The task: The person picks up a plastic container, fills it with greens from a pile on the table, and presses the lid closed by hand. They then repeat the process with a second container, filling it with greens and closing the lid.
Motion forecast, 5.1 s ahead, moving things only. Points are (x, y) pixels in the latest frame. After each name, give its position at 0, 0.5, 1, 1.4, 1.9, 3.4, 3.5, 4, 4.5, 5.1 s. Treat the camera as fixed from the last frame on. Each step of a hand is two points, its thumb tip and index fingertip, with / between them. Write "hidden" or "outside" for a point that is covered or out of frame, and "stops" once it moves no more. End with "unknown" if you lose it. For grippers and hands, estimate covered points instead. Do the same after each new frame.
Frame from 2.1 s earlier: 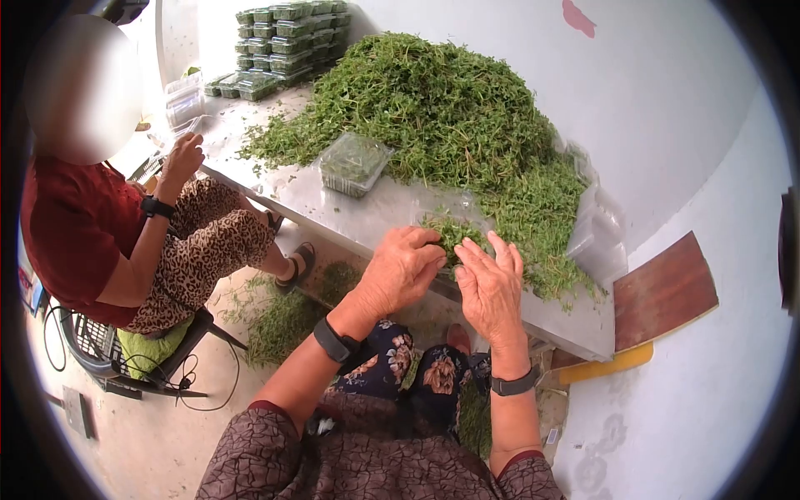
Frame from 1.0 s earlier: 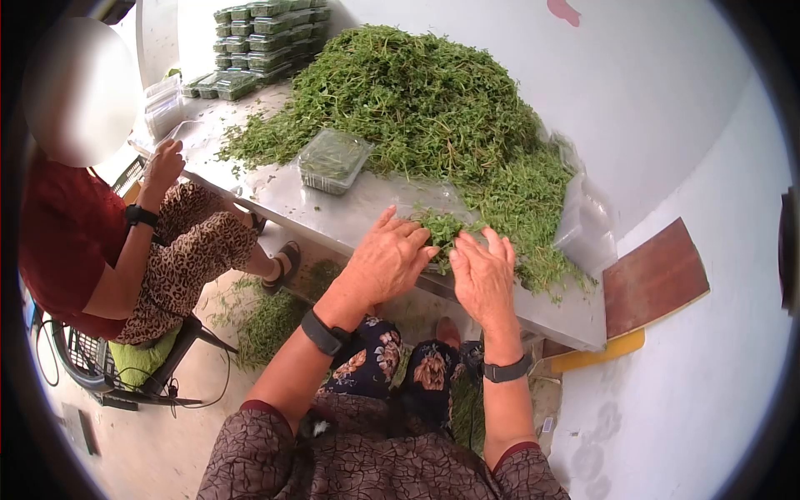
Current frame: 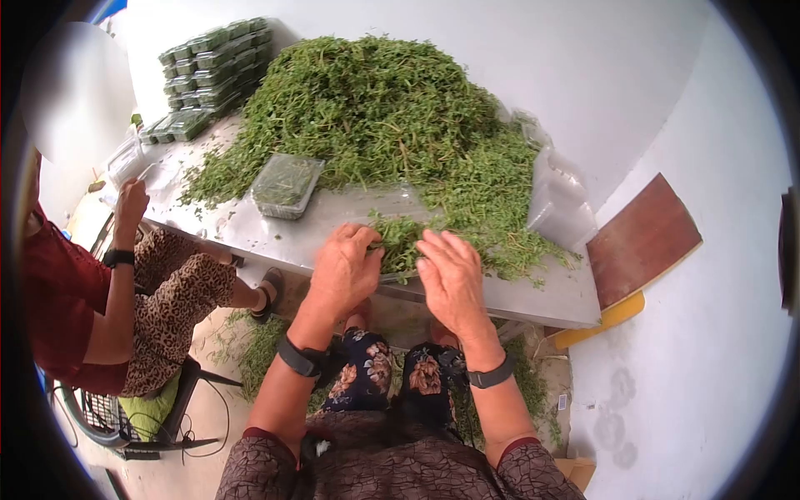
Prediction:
small bunch of green sprigs: hidden hidden hidden hidden hidden (470, 247) (470, 247) (477, 221) (451, 224) (418, 229)
left hand: (377, 254)/(373, 241) (374, 248)/(372, 237) (375, 251)/(391, 239) (387, 258)/(394, 243) (370, 274)/(373, 251) (378, 359)/(370, 351) (385, 357)/(376, 352) (402, 364)/(392, 362) (402, 356)/(390, 355) (402, 357)/(392, 355)
right hand: (420, 262)/(421, 246) (409, 273)/(410, 257) (406, 269)/(408, 255) (408, 273)/(410, 253) (413, 267)/(413, 266) (480, 255)/(476, 233) (479, 255)/(473, 236) (486, 219)/(493, 218) (469, 222)/(465, 213) (432, 220)/(431, 216)

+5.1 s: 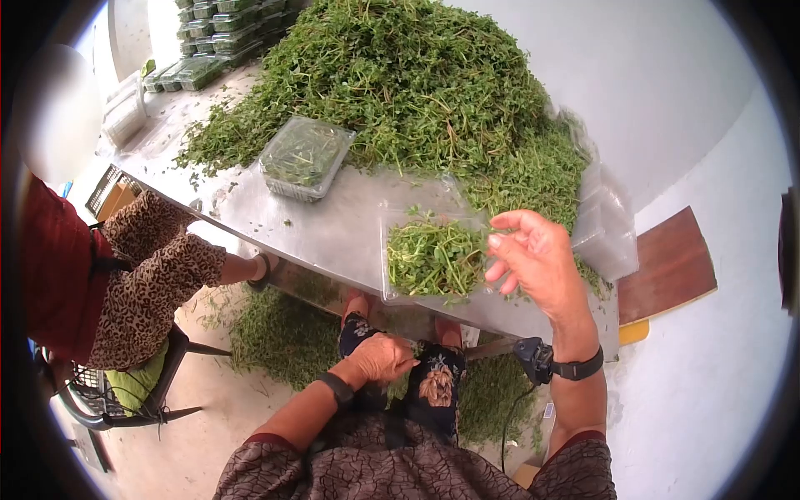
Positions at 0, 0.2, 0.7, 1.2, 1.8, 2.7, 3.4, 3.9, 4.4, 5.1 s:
left hand: (412, 364)/(401, 360) (414, 363)/(399, 361) (415, 364)/(398, 360) (415, 363)/(398, 359) (429, 291)/(432, 262) (418, 274)/(413, 257) (425, 261)/(428, 235) (426, 269)/(423, 247) (430, 277)/(429, 249) (400, 294)/(404, 256)
right hand: (491, 240)/(488, 231) (506, 250)/(509, 221) (442, 309)/(448, 267) (435, 302)/(437, 261) (449, 299)/(457, 269) (446, 299)/(454, 273) (498, 274)/(501, 247) (460, 266)/(460, 252) (481, 310)/(502, 274) (466, 319)/(486, 282)

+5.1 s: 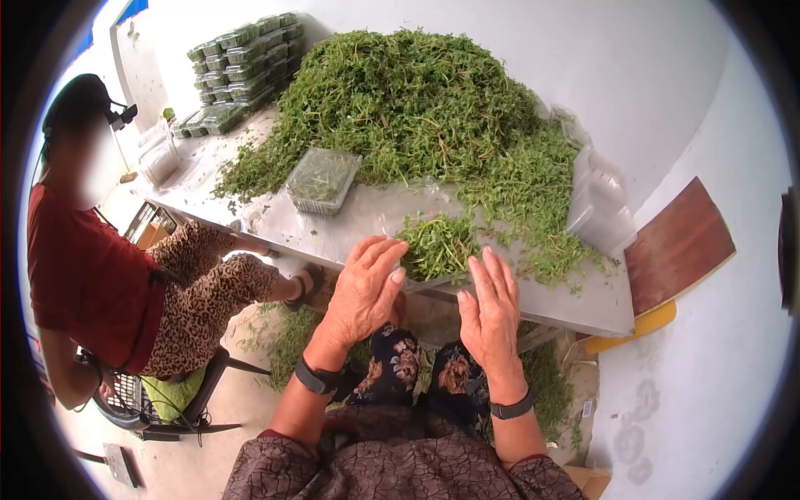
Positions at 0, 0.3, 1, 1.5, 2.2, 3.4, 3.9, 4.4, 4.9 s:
clear plastic clamshell container of greens: (438, 247) (435, 247) (439, 248) (441, 243) (445, 238) (451, 262) (457, 260) stops
left hand: (400, 272)/(403, 243) (405, 284)/(405, 252) (403, 287)/(408, 262) (353, 270)/(353, 250) (334, 289)/(347, 257) (393, 265)/(401, 252) (416, 263)/(407, 231) (419, 259)/(413, 231) (415, 255)/(415, 251)
right hand: (463, 294)/(476, 259) (460, 286)/(466, 253) (459, 290)/(466, 257) (448, 304)/(456, 274) (496, 274)/(484, 262) (511, 295)/(502, 282) (510, 291)/(502, 282) stops

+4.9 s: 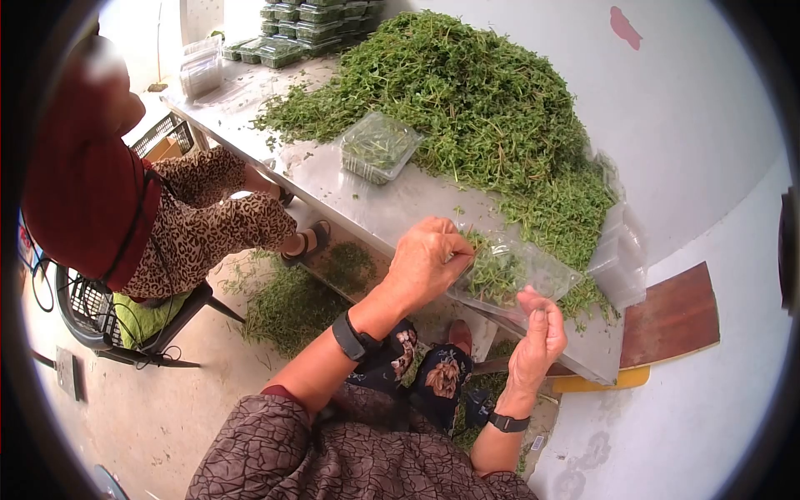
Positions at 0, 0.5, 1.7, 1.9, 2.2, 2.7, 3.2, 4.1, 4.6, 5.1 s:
clear plastic clamshell container of greens: (492, 271) (489, 268) (499, 269) (495, 264) (494, 268) (488, 286) (431, 338) (508, 288) stops
left hand: (459, 252)/(460, 248) (442, 245)/(455, 237) (454, 243)/(472, 240) (454, 234)/(471, 240) (456, 242)/(457, 227) (451, 266)/(451, 228) (401, 315)/(403, 300) (468, 272)/(479, 261) (493, 293)/(512, 281) (498, 287)/(508, 284)
right hand: (539, 308)/(530, 299) (538, 309)/(528, 301) (534, 304)/(531, 293) (529, 288)/(531, 275) (525, 288)/(527, 273) (516, 311)/(531, 294) (465, 350)/(480, 331) (527, 321)/(545, 311) (526, 314)/(544, 308) (532, 312)/(550, 301)

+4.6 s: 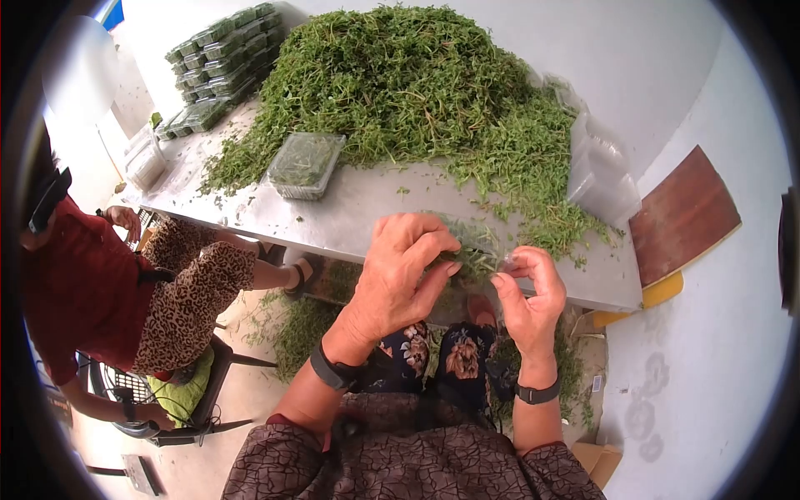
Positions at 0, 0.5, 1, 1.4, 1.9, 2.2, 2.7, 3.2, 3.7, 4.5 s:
clear plastic clamshell container of greens: (461, 250) (463, 253) (465, 252) (451, 250) (449, 254) (451, 254) (451, 265) (444, 294) (443, 310) (450, 327)
left hand: (444, 264)/(454, 246) (447, 257)/(454, 250) (438, 250)/(442, 243) (398, 252)/(397, 223) (402, 257)/(399, 240) (403, 256)/(401, 240) (402, 265)/(395, 257) (395, 280)/(388, 280) (389, 299)/(384, 300) (395, 313)/(388, 313)
right hand: (495, 274)/(513, 259) (499, 269)/(516, 250) (503, 263)/(513, 250) (505, 263)/(514, 254) (504, 266)/(513, 258) (502, 265)/(514, 257) (503, 270)/(514, 257) (500, 286)/(505, 279) (509, 304)/(518, 299) (521, 317)/(531, 316)

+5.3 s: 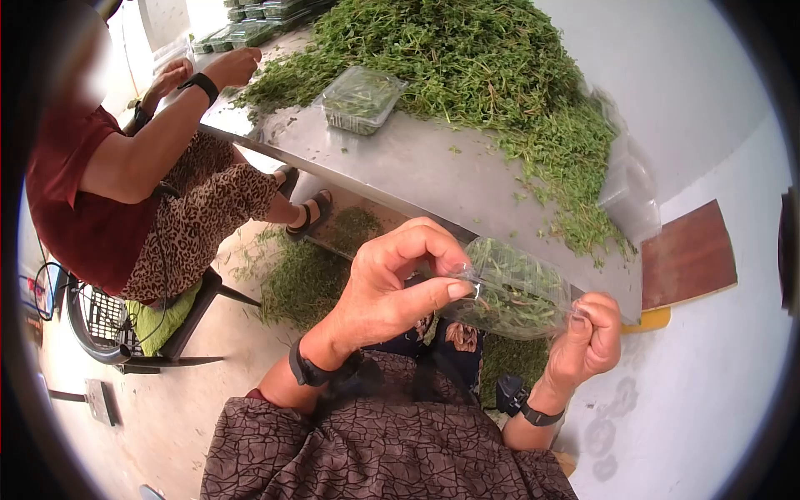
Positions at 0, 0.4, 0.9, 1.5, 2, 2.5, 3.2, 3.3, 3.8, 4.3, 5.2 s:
clear plastic clamshell container of greens: (512, 290) (516, 296) (518, 299) (523, 284) (505, 279) (495, 285) (481, 293) (481, 293) (481, 293) (483, 294) (506, 292)
left hand: (460, 291)/(459, 271) (469, 309)/(465, 290) (472, 318)/(472, 295) (471, 293)/(471, 266) (463, 282)/(462, 268) (463, 303)/(476, 287) (460, 308)/(478, 284) (455, 306)/(472, 283) (460, 303)/(468, 290) (458, 304)/(467, 298) (453, 324)/(457, 272)
right hand: (577, 308)/(579, 309) (582, 315)/(585, 312) (585, 323)/(588, 318) (583, 306)/(588, 305) (569, 293)/(571, 286) (505, 314)/(526, 274) (503, 304)/(505, 292) (502, 303)/(504, 291) (504, 303)/(505, 291) (504, 308)/(503, 295) (572, 278)/(567, 276)

